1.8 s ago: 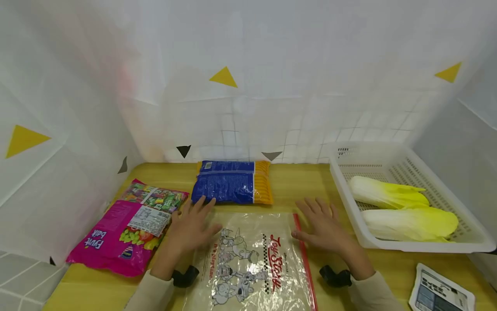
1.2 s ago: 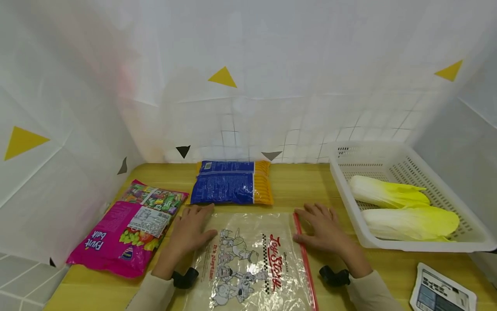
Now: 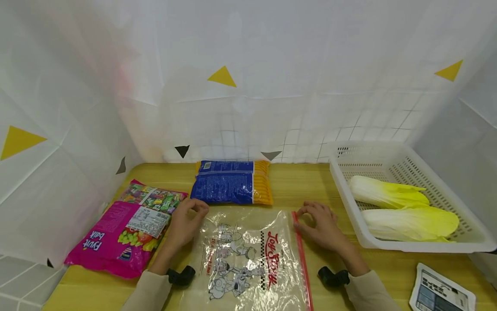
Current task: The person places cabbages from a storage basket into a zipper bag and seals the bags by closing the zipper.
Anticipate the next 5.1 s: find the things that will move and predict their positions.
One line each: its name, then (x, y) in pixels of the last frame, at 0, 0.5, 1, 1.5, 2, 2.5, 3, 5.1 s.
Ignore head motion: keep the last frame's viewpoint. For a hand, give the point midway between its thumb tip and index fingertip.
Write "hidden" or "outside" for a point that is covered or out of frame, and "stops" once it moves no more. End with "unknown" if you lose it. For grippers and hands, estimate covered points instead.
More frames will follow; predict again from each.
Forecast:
clear Toy Story zipper bag: (248, 261) (241, 259) (246, 247) (241, 233) (234, 232) (230, 230) (230, 231) hidden
left hand: (212, 209) (209, 203) (206, 193) (200, 193) (241, 213) (276, 246) (269, 242) unknown
right hand: (301, 220) (299, 218) (299, 213) (296, 202) (300, 202) (299, 205) (298, 207) (295, 211)

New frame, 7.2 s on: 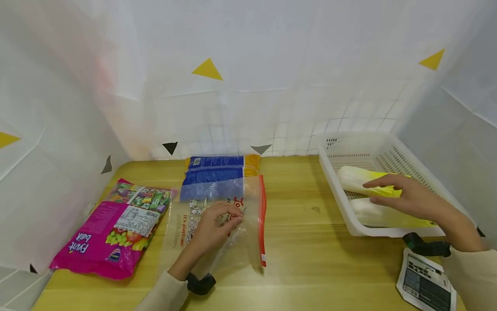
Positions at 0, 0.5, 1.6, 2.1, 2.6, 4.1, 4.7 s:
clear Toy Story zipper bag: (217, 222) (217, 222) (215, 223) (215, 223) (215, 222) (207, 219) (214, 219)
pale yellow napa cabbage: (397, 213) (397, 212) (383, 197) (379, 184) (349, 177) (286, 211) (292, 205)
left hand: (248, 218) (249, 219) (248, 218) (247, 218) (246, 216) (231, 201) (240, 212)
right hand: (372, 194) (383, 207) (385, 188) (383, 170) (348, 169) (284, 208) (290, 194)

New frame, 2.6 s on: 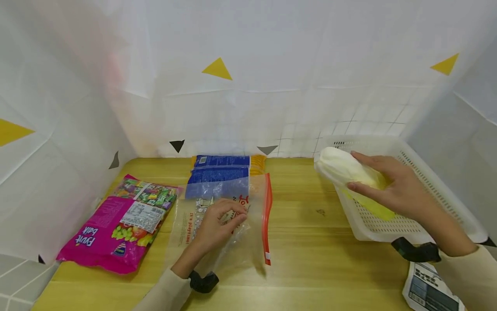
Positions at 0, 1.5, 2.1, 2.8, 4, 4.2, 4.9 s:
pale yellow napa cabbage: (357, 180) (293, 212) (298, 207) (290, 203) (290, 217) (280, 220) (282, 225)
left hand: (252, 215) (237, 200) (246, 211) (239, 202) (250, 212) (247, 209) (254, 222)
right hand: (357, 171) (290, 209) (297, 195) (293, 196) (287, 203) (280, 216) (281, 218)

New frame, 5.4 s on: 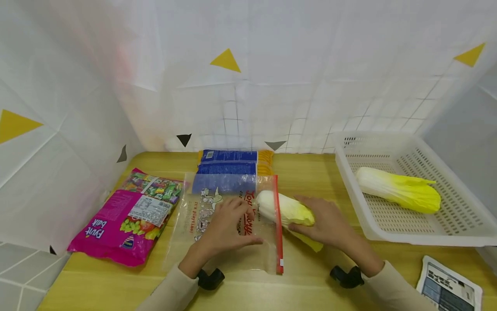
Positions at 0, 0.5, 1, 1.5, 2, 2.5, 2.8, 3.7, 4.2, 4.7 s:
clear Toy Story zipper bag: (228, 222) (229, 216) (229, 213) (221, 204) (231, 204) (227, 210) (227, 210) (235, 214) stops
pale yellow napa cabbage: (289, 215) (288, 215) (289, 215) (282, 213) (283, 208) (273, 225) (274, 225) (279, 221) (274, 233) (279, 222)
left hand: (263, 229) (256, 233) (255, 232) (249, 217) (245, 206) (249, 209) (250, 212) (254, 214) (249, 206) (253, 209)
right hand: (296, 212) (296, 212) (296, 213) (296, 216) (296, 210) (286, 225) (288, 226) (289, 219) (286, 229) (287, 216)

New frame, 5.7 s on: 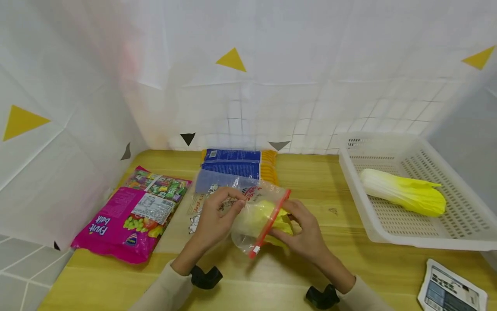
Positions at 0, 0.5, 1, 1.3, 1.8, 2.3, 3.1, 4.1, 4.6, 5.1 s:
clear Toy Story zipper bag: (233, 213) (237, 212) (236, 212) (237, 213) (221, 215) (231, 215) stops
pale yellow napa cabbage: (264, 220) (262, 220) (256, 220) (253, 221) (241, 220) (248, 220) (244, 223) (247, 218) stops
right hand: (274, 218) (277, 210) (273, 217) (272, 211) (259, 225) (273, 214) (265, 233) (319, 205) (377, 172) (400, 191)

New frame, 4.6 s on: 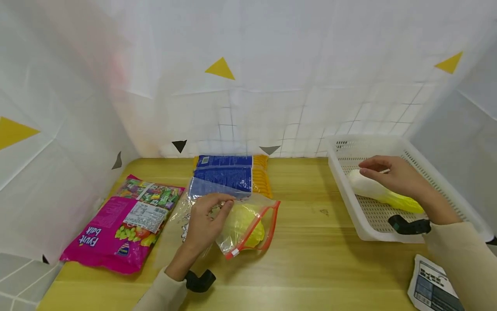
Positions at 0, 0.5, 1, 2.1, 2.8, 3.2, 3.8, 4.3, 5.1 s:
pale yellow napa cabbage: (241, 225) (241, 225) (241, 225) (241, 225) (241, 225) (241, 225) (241, 225) (236, 192) (238, 205)
bright yellow napa cabbage: (389, 191) (387, 190) (386, 175) (323, 190) (306, 220) (292, 225) (275, 224) (268, 209) (256, 227)
right hand: (364, 172) (387, 190) (394, 170) (330, 188) (313, 214) (298, 219) (284, 219) (276, 213) (265, 237)

